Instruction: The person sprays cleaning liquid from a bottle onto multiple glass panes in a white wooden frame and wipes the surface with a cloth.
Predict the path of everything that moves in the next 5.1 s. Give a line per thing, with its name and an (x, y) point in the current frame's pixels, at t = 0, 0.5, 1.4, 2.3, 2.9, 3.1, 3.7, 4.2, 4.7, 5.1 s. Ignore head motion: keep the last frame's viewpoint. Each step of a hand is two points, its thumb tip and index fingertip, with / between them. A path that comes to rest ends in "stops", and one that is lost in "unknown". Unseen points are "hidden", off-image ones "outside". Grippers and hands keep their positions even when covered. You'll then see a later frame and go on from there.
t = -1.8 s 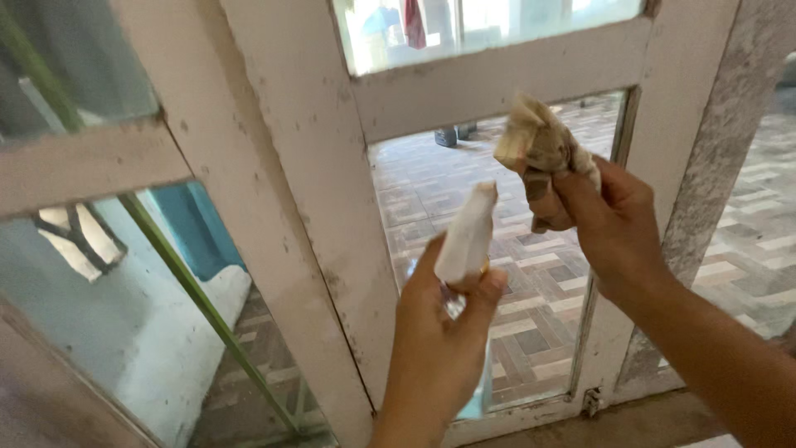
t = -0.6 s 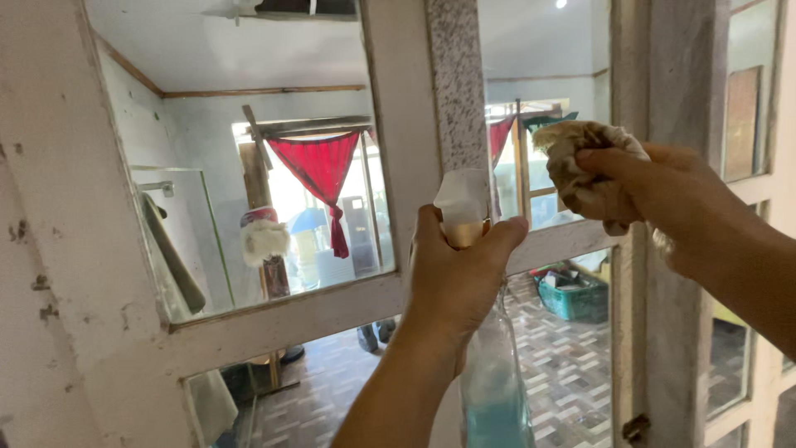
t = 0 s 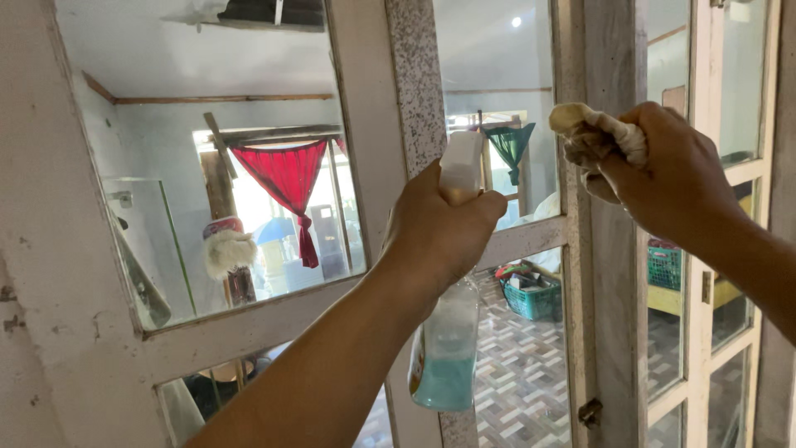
clear spray bottle with white nozzle: (453, 289) (490, 225) (544, 130) (548, 120) (568, 239) (575, 249) (530, 270) (463, 235) (434, 202) (426, 222)
crumpled beige cloth: (597, 144) (602, 99) (595, 45) (619, 26) (578, 84) (573, 107) (578, 150) (499, 108) (438, 84) (435, 128)
left hand: (497, 204)/(478, 188) (521, 157)/(504, 146) (576, 53)/(555, 39) (582, 45)/(554, 31) (585, 172)/(570, 177) (594, 182)/(576, 182) (548, 195)/(498, 188) (478, 182)/(431, 164) (447, 139)/(420, 133) (442, 166)/(406, 157)
right hand: (597, 159)/(614, 144) (587, 107)/(606, 89) (590, 50)/(593, 58) (620, 34)/(625, 32) (574, 89)/(575, 94) (573, 112)/(575, 108) (585, 147)/(593, 136) (496, 124)/(499, 109) (440, 109)/(434, 87) (440, 128)/(444, 131)

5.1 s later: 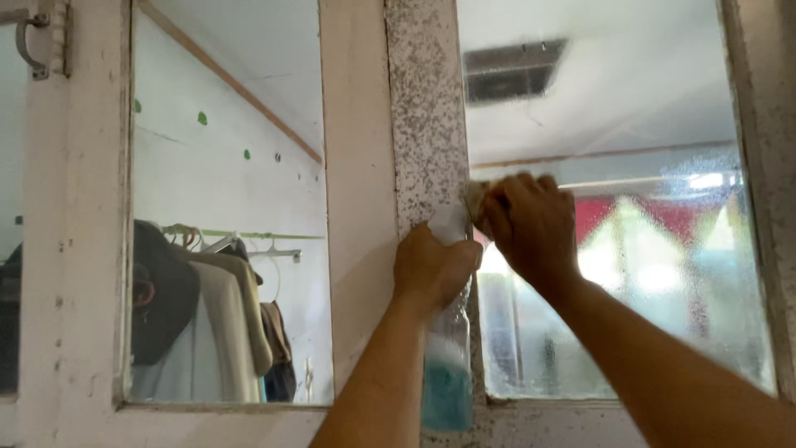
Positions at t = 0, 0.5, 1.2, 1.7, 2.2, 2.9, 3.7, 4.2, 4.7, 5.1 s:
clear spray bottle with white nozzle: (449, 324) (458, 326) (461, 334) (458, 322) (455, 316) (457, 340) (461, 334) (461, 331) (460, 352) (469, 362)
crumpled beige cloth: (480, 202) (495, 337) (482, 191) (494, 259) (485, 331) (495, 221) (577, 166) (508, 332) (576, 261) (665, 347)
left hand: (471, 251)/(443, 235) (473, 256)/(450, 245) (468, 255)/(443, 237) (470, 247)/(445, 236) (466, 247)/(440, 232) (474, 260)/(438, 240) (475, 262)/(459, 244) (476, 264)/(442, 248) (474, 283)/(426, 252) (479, 297)/(471, 270)
right hand: (486, 201)/(495, 205) (498, 344)/(508, 342) (501, 174)/(503, 171) (500, 250)/(505, 258) (497, 324)/(505, 329) (498, 230)/(506, 234) (574, 164)/(597, 179) (504, 348)/(520, 345) (580, 274)/(585, 286) (657, 371)/(648, 367)

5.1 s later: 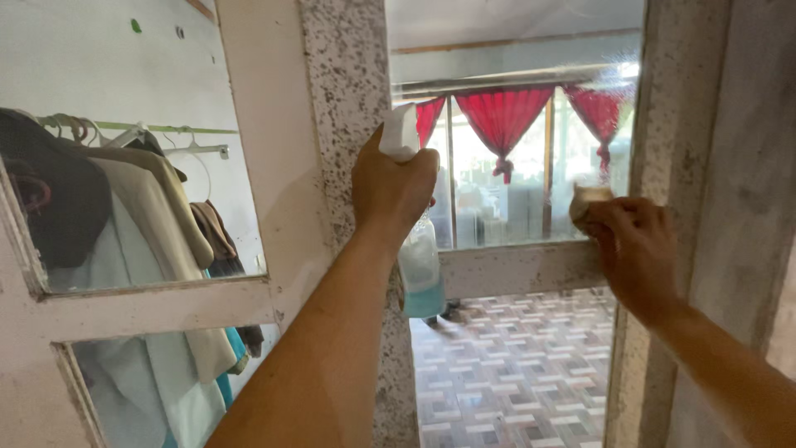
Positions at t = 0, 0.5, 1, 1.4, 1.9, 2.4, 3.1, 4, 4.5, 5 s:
clear spray bottle with white nozzle: (415, 230) (454, 251) (514, 228) (489, 170) (422, 111) (374, 99) (395, 43) (402, 38) (406, 38) (414, 42)
crumpled beige cloth: (590, 205) (522, 221) (580, 71) (525, 208) (438, 70) outside outside outside outside outside
left hand: (425, 162)/(416, 138) (475, 173)/(440, 161) (543, 156)/(514, 149) (498, 77)/(477, 116) (433, 39)/(396, 30) (386, 2)/outside outside outside outside outside
right hand: (580, 227)/(572, 225) (546, 237)/(525, 225) (589, 74)/(582, 66) (537, 243)/(519, 217) (455, 96)/(435, 84) outside outside outside outside outside

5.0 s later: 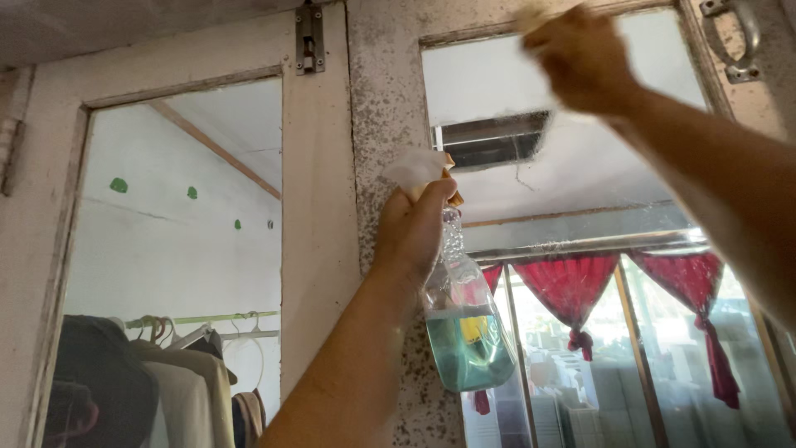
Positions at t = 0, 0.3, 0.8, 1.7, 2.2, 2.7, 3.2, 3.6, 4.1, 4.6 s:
clear spray bottle with white nozzle: (453, 271) (435, 279) (486, 264) (561, 271) (598, 308) (615, 390) (597, 431) (511, 393) (456, 409) (415, 416)
crumpled beige cloth: (535, 24) (480, 269) (571, 95) (611, 10) (610, 136) (658, 361) (618, 409) (502, 144) (491, 397) (411, 214)
left hand: (448, 185)/(453, 188) (435, 186)/(446, 200) (499, 178)/(490, 184) (587, 173)/(564, 186) (612, 205)/(588, 216) (612, 280)/(595, 298) (601, 313)/(586, 329) (520, 279)/(512, 284) (464, 299)/(456, 308) (428, 302)/(423, 299)
right hand: (540, 45)/(533, 61) (501, 294)/(474, 287) (580, 117)/(580, 109) (637, 17)/(639, 5) (624, 140)/(634, 140) (663, 379)/(674, 370) (632, 418)/(644, 397) (513, 161)/(514, 163) (518, 428)/(491, 409) (427, 219)/(412, 215)

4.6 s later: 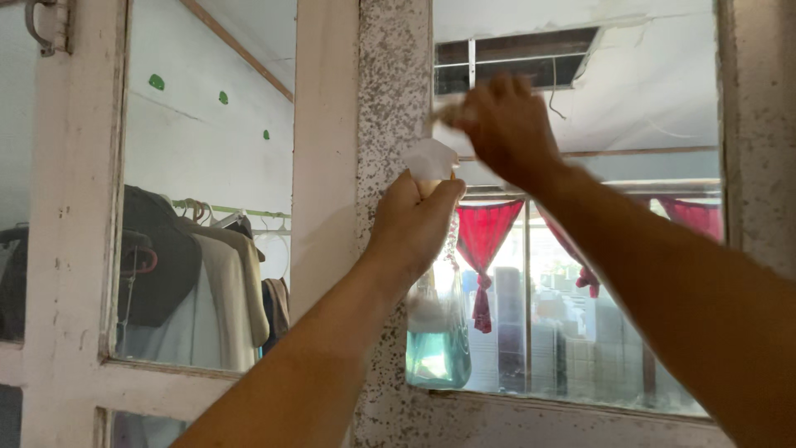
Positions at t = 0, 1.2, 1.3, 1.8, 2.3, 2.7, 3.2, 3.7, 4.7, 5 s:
clear spray bottle with white nozzle: (435, 276) (410, 356) (402, 356) (418, 328) (418, 278) (451, 183) (460, 154) (464, 145) (557, 178) (589, 194)
crumpled beige cloth: (451, 115) (445, 236) (431, 306) (455, 221) (438, 271) (465, 70) outside outside (648, 39) (633, 268)
left hand: (458, 184)/(453, 186) (436, 261)/(432, 259) (430, 262)/(421, 268) (443, 238)/(437, 233) (439, 190)/(432, 195) (473, 87)/(459, 101) (471, 51)/(457, 77) (465, 49)/(457, 68) (580, 75)/(553, 95) (614, 86)/(585, 106)
right hand: (466, 120)/(452, 115) (450, 259)/(452, 247) (445, 329)/(437, 318) (469, 235)/(458, 226) (454, 275)/(444, 272) (466, 89)/(469, 74) outside outside (675, 47)/(682, 44) (637, 267)/(642, 267)

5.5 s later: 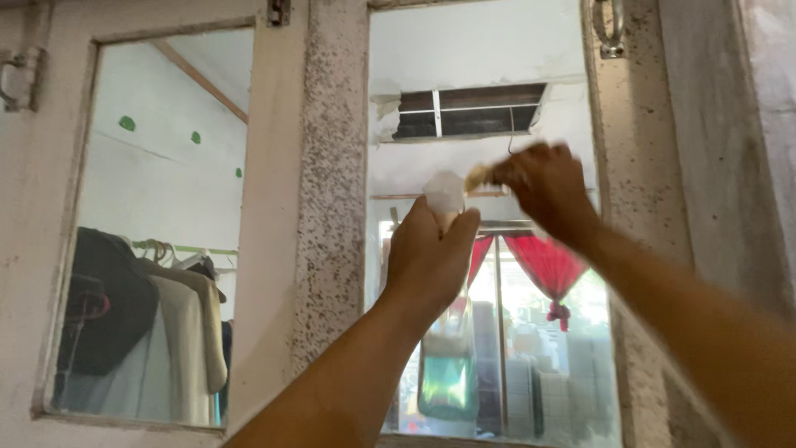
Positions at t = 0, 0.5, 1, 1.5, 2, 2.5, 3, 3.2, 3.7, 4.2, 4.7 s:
clear spray bottle with white nozzle: (448, 309) (315, 315) (324, 328) (328, 371) (342, 399) outside outside outside hidden hidden outside
crumpled beige cloth: (485, 177) (377, 304) (457, 161) (430, 172) (437, 323) (516, 325) outside outside outside outside outside
left hand: (473, 214)/(457, 213) (354, 220)/(345, 228) (366, 235)/(354, 245) (364, 285)/(356, 285) (377, 302)/(359, 330) (460, 393)/(450, 387) outside outside unknown
right hand: (511, 174)/(496, 178) (399, 282)/(404, 289) (479, 190)/(469, 182) (437, 201)/(424, 186) (465, 347)/(433, 327) (530, 375)/(516, 354) outside outside outside outside outside

